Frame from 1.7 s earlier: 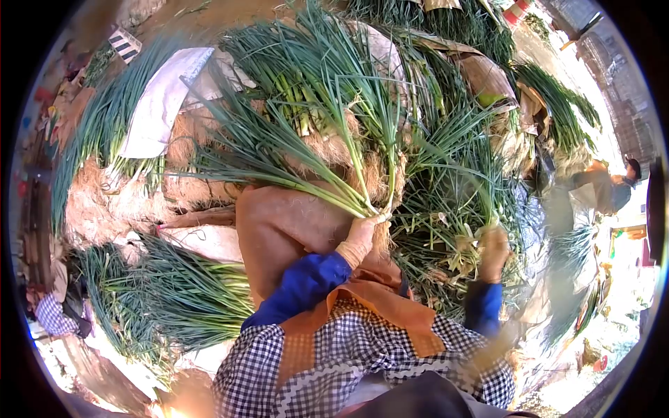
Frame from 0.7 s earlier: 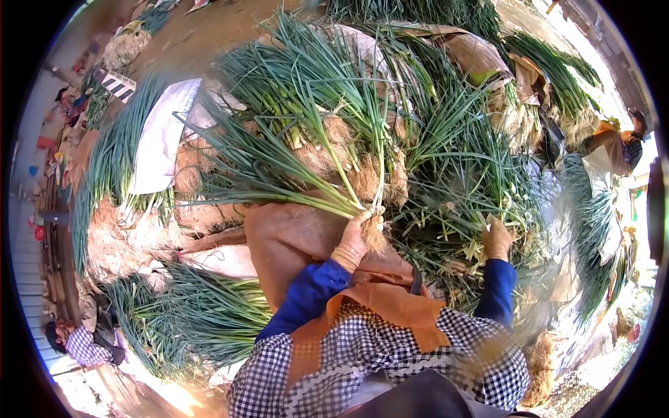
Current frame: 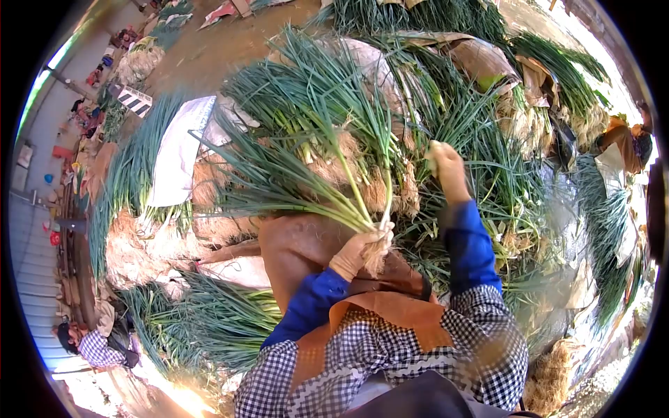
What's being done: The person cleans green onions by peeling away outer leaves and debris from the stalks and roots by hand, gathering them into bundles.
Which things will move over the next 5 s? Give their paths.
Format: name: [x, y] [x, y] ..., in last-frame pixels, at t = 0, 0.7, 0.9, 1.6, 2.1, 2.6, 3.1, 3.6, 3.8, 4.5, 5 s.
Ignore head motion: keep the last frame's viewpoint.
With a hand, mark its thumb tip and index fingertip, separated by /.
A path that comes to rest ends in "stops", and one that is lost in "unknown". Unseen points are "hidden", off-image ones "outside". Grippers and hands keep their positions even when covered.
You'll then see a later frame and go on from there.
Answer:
bunch of green onions: [329, 190] [312, 198] [312, 198] [318, 194] [311, 198] [296, 200] [268, 186] [304, 197] stops
left hand: [382, 234]/[393, 227] [379, 222]/[386, 214] [376, 225]/[380, 216] [368, 221]/[375, 216] [361, 229]/[373, 222] [344, 234]/[358, 225] [305, 231]/[320, 209] [372, 220]/[378, 216] [373, 218]/[377, 212] [374, 222]/[376, 214] [366, 220]/[372, 215]
right hand: [435, 147]/[429, 156] [379, 184]/[375, 186] [372, 184]/[375, 186] [446, 207]/[452, 206] [372, 198]/[373, 198] [433, 224]/[437, 224] [388, 165]/[396, 155] [382, 187]/[383, 190] [393, 199]/[396, 204] [376, 155]/[377, 158] [470, 226]/[480, 227]

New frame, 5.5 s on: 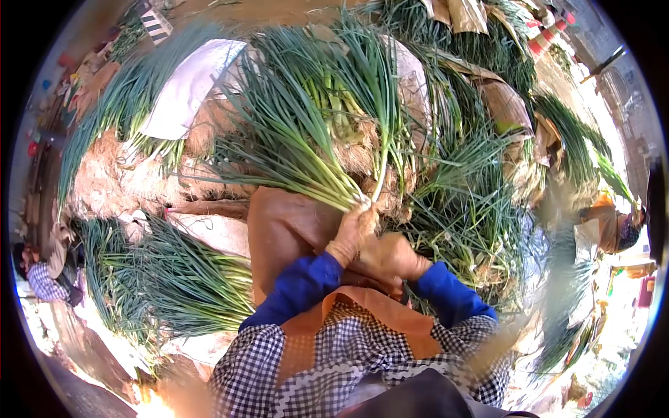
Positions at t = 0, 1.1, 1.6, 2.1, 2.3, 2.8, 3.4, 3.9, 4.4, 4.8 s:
bunch of green onions: [317, 167] [316, 162] [289, 139] [312, 158] [335, 177] [325, 168] [324, 168] [320, 163] stops
left hand: [366, 206]/[373, 207] [347, 203]/[361, 205] [323, 193]/[334, 170] [359, 217]/[371, 195] [388, 236]/[393, 227] [363, 221]/[374, 213] [367, 215]/[373, 209] [358, 210]/[368, 204] stops
right hand: [364, 257]/[375, 255] [437, 247]/[446, 249] [458, 200]/[460, 196] [415, 180]/[414, 183] [393, 199]/[399, 200] [418, 189]/[422, 187] [390, 160]/[397, 159] [425, 255]/[425, 258] [377, 160]/[367, 165] [393, 226]/[396, 233]

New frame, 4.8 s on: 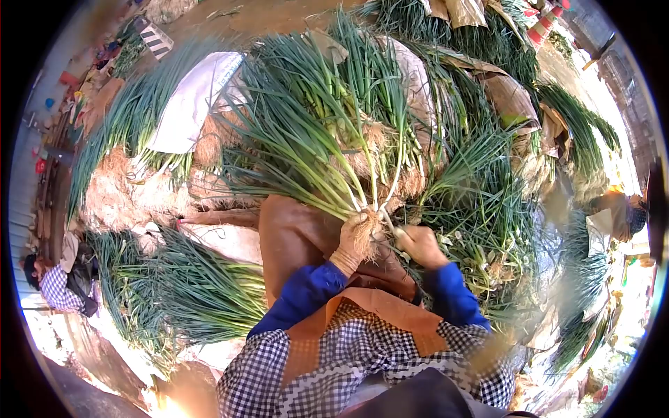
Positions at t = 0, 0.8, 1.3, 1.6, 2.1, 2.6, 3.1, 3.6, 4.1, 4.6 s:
bunch of green onions: [322, 170] [321, 170] [317, 169] [317, 168] [316, 172] [318, 171] [283, 132] [313, 163] [338, 176] [337, 174]
left hand: [362, 214]/[373, 207] [367, 216]/[374, 209] [370, 213]/[375, 207] [363, 209]/[367, 202] [364, 216]/[370, 207] [360, 213]/[367, 204] [313, 173]/[329, 135] [356, 214]/[370, 194] [395, 229]/[402, 219] [389, 226]/[395, 216]
right hand: [400, 228]/[404, 236] [419, 253]/[422, 249] [375, 155]/[366, 158] [388, 216]/[389, 229] [372, 199]/[369, 194] [402, 251]/[398, 256] [407, 155]/[416, 155] [439, 170]/[440, 165] [405, 196]/[408, 192] [418, 175]/[425, 164]

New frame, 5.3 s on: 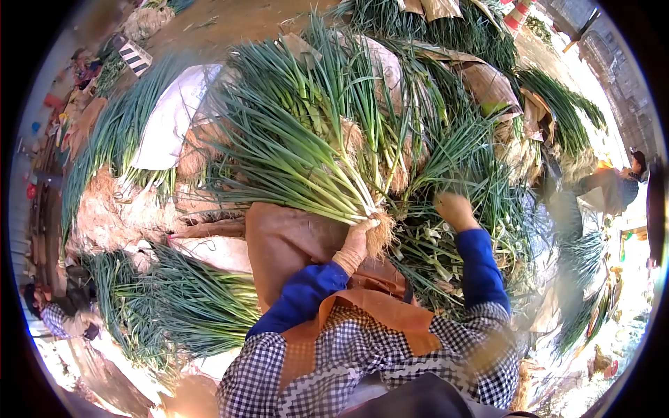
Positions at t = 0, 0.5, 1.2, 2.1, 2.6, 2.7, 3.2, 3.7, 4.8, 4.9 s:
left hand: [375, 223]/[381, 213] [376, 224]/[381, 214] [369, 227]/[375, 213] [364, 224]/[374, 211] [368, 225]/[377, 213] [369, 226]/[380, 215] [357, 214]/[370, 205] [351, 208]/[366, 196] [351, 216]/[371, 207] [349, 217]/[369, 207]
right hand: [435, 201]/[440, 201] [377, 217]/[378, 217] [370, 150]/[379, 157] [422, 239]/[429, 231] [384, 179]/[393, 189] [383, 215]/[391, 218] [392, 160]/[385, 152] [384, 226]/[385, 221] [371, 184]/[370, 169] [362, 180]/[360, 166]

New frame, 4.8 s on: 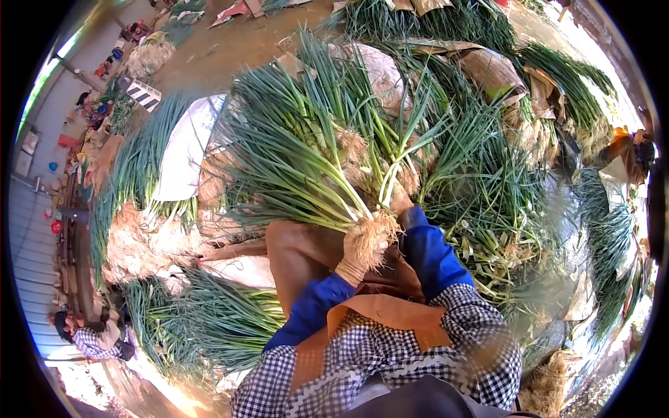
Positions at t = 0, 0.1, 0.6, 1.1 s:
right hand: [379, 192]/[376, 177] [371, 188]/[366, 175] [432, 272]/[435, 279] [387, 250]/[400, 255]

